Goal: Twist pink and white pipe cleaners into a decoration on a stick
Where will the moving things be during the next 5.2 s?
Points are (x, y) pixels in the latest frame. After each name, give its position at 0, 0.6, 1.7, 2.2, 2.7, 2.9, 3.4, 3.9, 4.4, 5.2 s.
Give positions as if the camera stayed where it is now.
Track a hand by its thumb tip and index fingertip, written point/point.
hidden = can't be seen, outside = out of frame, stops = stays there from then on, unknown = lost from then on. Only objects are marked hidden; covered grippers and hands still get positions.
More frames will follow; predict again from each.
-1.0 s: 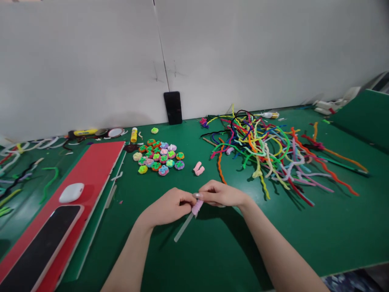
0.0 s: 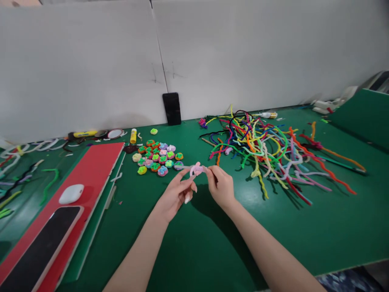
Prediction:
translucent stick wrapped with pink pipe cleaner: (194, 170) (191, 177) (197, 206) (192, 196) (190, 183) (189, 182) (189, 182) (189, 181) (190, 179) (193, 176)
left hand: (193, 177)/(191, 168) (195, 183)/(195, 178) (191, 203)/(196, 210) (188, 200)/(191, 199) (184, 186)/(186, 188) (183, 186)/(185, 186) (183, 185)/(186, 186) (183, 181)/(185, 178) (191, 182)/(193, 181) (190, 176)/(188, 180)
right hand: (207, 171)/(205, 175) (203, 169)/(205, 181) (196, 193)/(208, 201) (192, 187)/(200, 195) (194, 176)/(196, 182) (194, 175)/(196, 182) (195, 174)/(195, 181) (196, 178)/(197, 185) (197, 179)/(196, 187) (203, 176)/(200, 184)

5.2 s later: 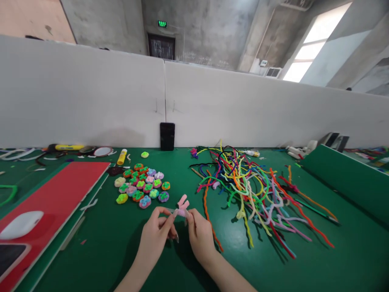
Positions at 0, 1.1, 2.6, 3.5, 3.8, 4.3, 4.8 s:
translucent stick wrapped with pink pipe cleaner: (178, 213) (175, 213) (176, 214) (178, 222) (176, 217) (177, 216) (179, 219)
left hand: (176, 214)/(172, 217) (173, 211)/(174, 219) (176, 216)/(172, 220) (180, 226)/(172, 232) (176, 216)/(170, 228) (182, 223)/(176, 228) (179, 222)/(176, 224)
right hand: (189, 214)/(185, 223) (181, 216)/(182, 222) (188, 215)/(184, 222) (189, 209)/(196, 229) (186, 213)/(184, 221) (189, 210)/(190, 227) (191, 209)/(196, 230)

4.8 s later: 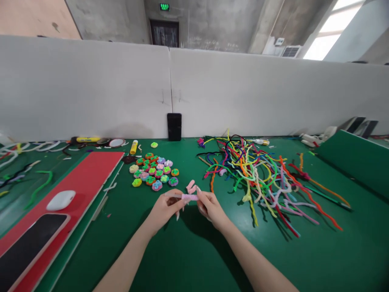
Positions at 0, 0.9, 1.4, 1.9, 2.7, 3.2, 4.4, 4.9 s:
translucent stick wrapped with pink pipe cleaner: (187, 198) (185, 197) (185, 199) (185, 196) (180, 197) (182, 196) (177, 200) (181, 204)
left hand: (187, 200)/(185, 202) (182, 192)/(180, 202) (185, 197)/(179, 205) (181, 190)/(182, 203) (176, 187)/(178, 203) (181, 190)/(180, 203) (175, 192)/(179, 204) (181, 194)/(179, 206)
right hand: (198, 189)/(203, 208) (195, 191)/(200, 213) (195, 191)/(197, 212) (194, 192)/(197, 208) (188, 201)/(192, 214) (190, 198)/(191, 210) (179, 212)/(183, 196) (180, 212)/(183, 191)

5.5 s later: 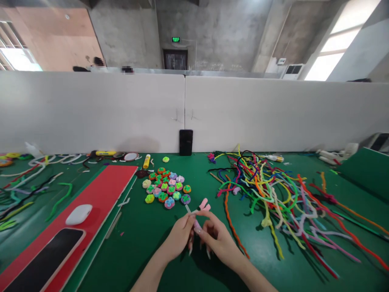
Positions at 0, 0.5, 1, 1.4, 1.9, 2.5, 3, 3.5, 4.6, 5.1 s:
translucent stick wrapped with pink pipe cleaner: (196, 225) (197, 229) (195, 227) (197, 232) (200, 227) (206, 218) (196, 236) (196, 237) (194, 228) (196, 230)
left hand: (196, 214)/(196, 227) (195, 213)/(195, 226) (193, 211)/(193, 223) (197, 213)/(195, 226) (199, 214)/(204, 220) (191, 208)/(190, 224) (193, 209)/(199, 220) (195, 213)/(199, 221) (191, 208)/(194, 209) (193, 210)/(199, 211)
right hand: (198, 229)/(197, 215) (197, 248)/(191, 219) (194, 249)/(192, 217) (192, 265)/(192, 214) (192, 262)/(197, 208) (196, 241)/(200, 208) (190, 274)/(188, 235) (190, 271)/(188, 239) (197, 255)/(192, 222) (202, 256)/(195, 226)

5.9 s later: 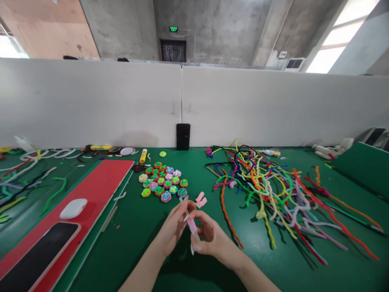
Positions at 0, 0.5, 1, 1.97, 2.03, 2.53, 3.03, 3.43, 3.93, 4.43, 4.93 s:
translucent stick wrapped with pink pipe cleaner: (191, 224) (192, 222) (192, 225) (199, 233) (199, 233) (199, 230) (197, 231) (196, 231) (194, 233) (194, 218) (192, 223)
left hand: (187, 202)/(193, 204) (188, 202)/(193, 206) (188, 201)/(191, 206) (196, 209)/(202, 207) stops
right hand: (195, 251)/(189, 220) (199, 250)/(188, 216) (200, 248)/(189, 220) (197, 223)/(195, 223) (197, 221)/(195, 222) (199, 218)/(193, 216) (197, 219)/(191, 234) (195, 219)/(194, 237) (192, 228)/(190, 242) (192, 225)/(189, 238) (193, 228)/(184, 225)

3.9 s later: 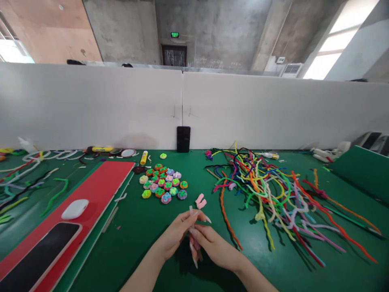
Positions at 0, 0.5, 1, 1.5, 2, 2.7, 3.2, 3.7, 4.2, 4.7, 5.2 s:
translucent stick wrapped with pink pipe cleaner: (194, 234) (194, 219) (192, 223) (190, 227) (189, 219) (187, 226) (187, 234) (189, 250) (190, 247) (183, 246) (184, 245)
left hand: (198, 214)/(205, 219) (199, 213)/(206, 217) (198, 220)/(205, 217) (195, 225)/(200, 219) (193, 226)/(196, 222) (191, 233)/(194, 227) (183, 240)/(189, 230) (190, 251)/(192, 259) (191, 253)/(197, 248) (182, 244)/(189, 241) (185, 250)/(190, 248)
right hand: (192, 229)/(190, 243) (192, 226)/(189, 239) (193, 229)/(184, 226) (191, 233)/(184, 229) (188, 242)/(181, 224) (191, 234)/(189, 227) (189, 244)/(187, 233) (191, 262)/(189, 246) (189, 260)/(190, 255) (185, 267)/(189, 264) (190, 261)/(192, 254)

